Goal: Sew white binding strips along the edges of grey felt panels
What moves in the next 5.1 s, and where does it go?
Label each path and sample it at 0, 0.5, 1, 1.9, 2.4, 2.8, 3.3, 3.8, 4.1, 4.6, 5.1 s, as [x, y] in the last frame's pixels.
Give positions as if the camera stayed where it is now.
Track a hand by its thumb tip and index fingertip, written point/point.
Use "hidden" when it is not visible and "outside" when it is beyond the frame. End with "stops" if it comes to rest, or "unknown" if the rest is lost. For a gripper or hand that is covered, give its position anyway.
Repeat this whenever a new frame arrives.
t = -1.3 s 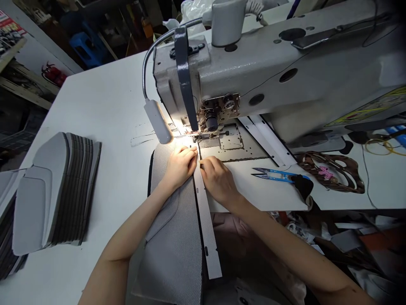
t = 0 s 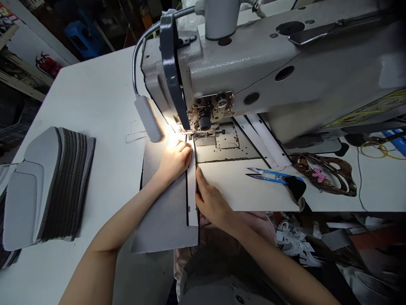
grey felt panel: [162, 202] [163, 189] [160, 168] [160, 162] [161, 158] [161, 156] [161, 153] [159, 150] [158, 148] [159, 143] [161, 137]
white binding strip: [192, 180] [190, 171] [191, 163] [191, 153] [191, 150] [191, 149] [190, 146] [189, 141] [190, 140] [189, 137] [185, 137]
left hand: [191, 152]/[192, 155] [190, 149]/[192, 152] [190, 152]/[192, 155] [194, 164]/[196, 163] [194, 169]/[197, 162] [193, 168]/[196, 164] [193, 163]/[195, 160] [192, 153]/[193, 153] [193, 148]/[191, 153] [190, 147]/[193, 147] [183, 150]/[190, 149]
right hand: [197, 193]/[197, 168] [195, 201]/[196, 173] [198, 188]/[194, 165] [193, 179]/[202, 154] [197, 181]/[199, 156] [198, 180]/[201, 155] [198, 174]/[201, 150] [196, 163]/[202, 140] [197, 159]/[201, 135] [196, 150]/[199, 137] [195, 142]/[198, 136]

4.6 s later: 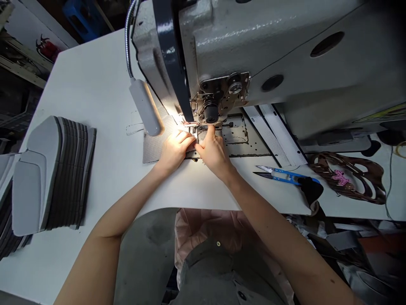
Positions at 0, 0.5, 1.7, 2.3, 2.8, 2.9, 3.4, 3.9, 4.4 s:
grey felt panel: [160, 136] [162, 128] [157, 129] [155, 120] [132, 180] [109, 196] [154, 187] [152, 194] [150, 200]
white binding strip: [192, 130] [188, 129] [183, 128] [181, 127] [168, 154] [165, 161] [145, 204] stops
left hand: [194, 140]/[196, 141] [186, 144]/[193, 143] [185, 134]/[191, 139] [170, 132]/[178, 122] [129, 229]/[130, 208] [101, 264]/[111, 246] [120, 256]/[136, 239] [121, 255]/[133, 241] [121, 259]/[134, 243]
right hand: [200, 144]/[204, 129] [198, 135]/[202, 128] [212, 153]/[212, 139] [209, 162]/[209, 149] [155, 207]/[152, 174] [149, 219]/[118, 206] [178, 252]/[173, 240] [195, 131]/[202, 131] [231, 150]/[229, 150]

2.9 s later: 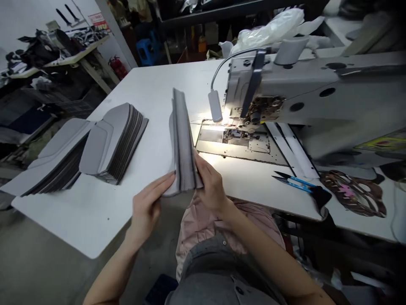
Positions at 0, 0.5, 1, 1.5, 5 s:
grey felt panel: [183, 146] [187, 168] [182, 173] [180, 177] hidden
white binding strip: [207, 146] [190, 167] [190, 167] [190, 167] hidden
left hand: [158, 192]/[175, 177] [147, 212]/[163, 204] [148, 213]/[161, 204] [147, 216]/[161, 206] unknown
right hand: [196, 174]/[191, 150] [205, 213]/[200, 206] [229, 135]/[233, 137] [257, 154]/[254, 155] unknown

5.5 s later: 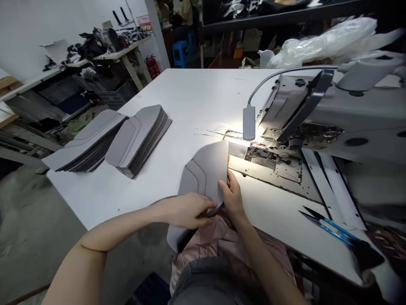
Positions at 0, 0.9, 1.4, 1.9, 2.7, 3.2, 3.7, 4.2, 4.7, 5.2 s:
grey felt panel: [202, 182] [204, 204] [206, 197] [213, 198] [213, 198] [209, 198] [212, 200] [210, 208] [215, 205] [213, 196]
white binding strip: hidden hidden hidden hidden hidden [341, 177] [309, 187] [240, 220] [265, 176] [239, 205]
left hand: [212, 215]/[220, 208] [242, 156]/[238, 152] [245, 154]/[238, 152] [252, 153]/[244, 146] [244, 164]/[253, 161] [243, 164]/[254, 162] [240, 167]/[252, 162] [241, 160]/[247, 157] [246, 161]/[251, 161] [246, 164]/[253, 163]
right hand: [220, 178]/[217, 167] [231, 188]/[233, 169] [231, 187]/[231, 171] [244, 185]/[242, 169] [253, 182]/[250, 172] [354, 202]/[350, 206] [293, 199]/[287, 201] [255, 179]/[243, 170] [271, 181]/[257, 182] [232, 213]/[238, 232]

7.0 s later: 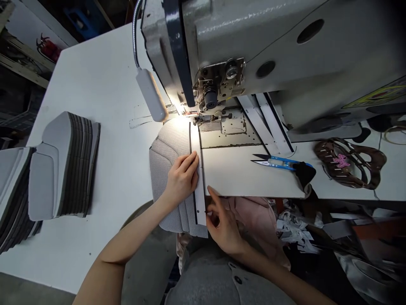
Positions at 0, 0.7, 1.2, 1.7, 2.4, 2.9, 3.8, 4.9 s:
grey felt panel: [171, 174] [170, 162] [168, 152] [167, 144] [167, 135] [168, 127] [172, 119] [172, 115]
white binding strip: [198, 174] [195, 162] [194, 152] [194, 145] [194, 133] [193, 127] [191, 124] hidden
left hand: [194, 169]/[204, 156] [192, 151]/[201, 141] [192, 150]/[201, 140] [192, 140]/[200, 134] [195, 142]/[198, 139] [192, 140]/[196, 143] [187, 133]/[195, 132] [184, 127]/[190, 126]
right hand: [207, 213]/[205, 190] [203, 197]/[196, 178] [201, 180]/[195, 165] [197, 178]/[196, 162] [197, 162]/[201, 142] [199, 149]/[197, 145] [203, 136]/[198, 139] [204, 135]/[198, 133]

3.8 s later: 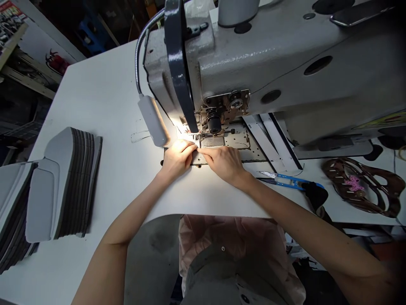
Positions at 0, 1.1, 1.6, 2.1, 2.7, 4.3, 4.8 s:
grey felt panel: [174, 136] [174, 131] [148, 118] [143, 166] [135, 241] hidden hidden
grey felt panel: [11, 188] [11, 188] [11, 188] [11, 188] [46, 228] [170, 234] [171, 227]
left hand: [190, 150]/[198, 148] [186, 143]/[193, 141] [170, 144]/[175, 137] outside [67, 265]/[87, 225] [189, 140]/[190, 139] [190, 157]/[199, 153]
right hand: [205, 153]/[201, 154] [206, 151]/[201, 148] [204, 169]/[198, 157] unknown

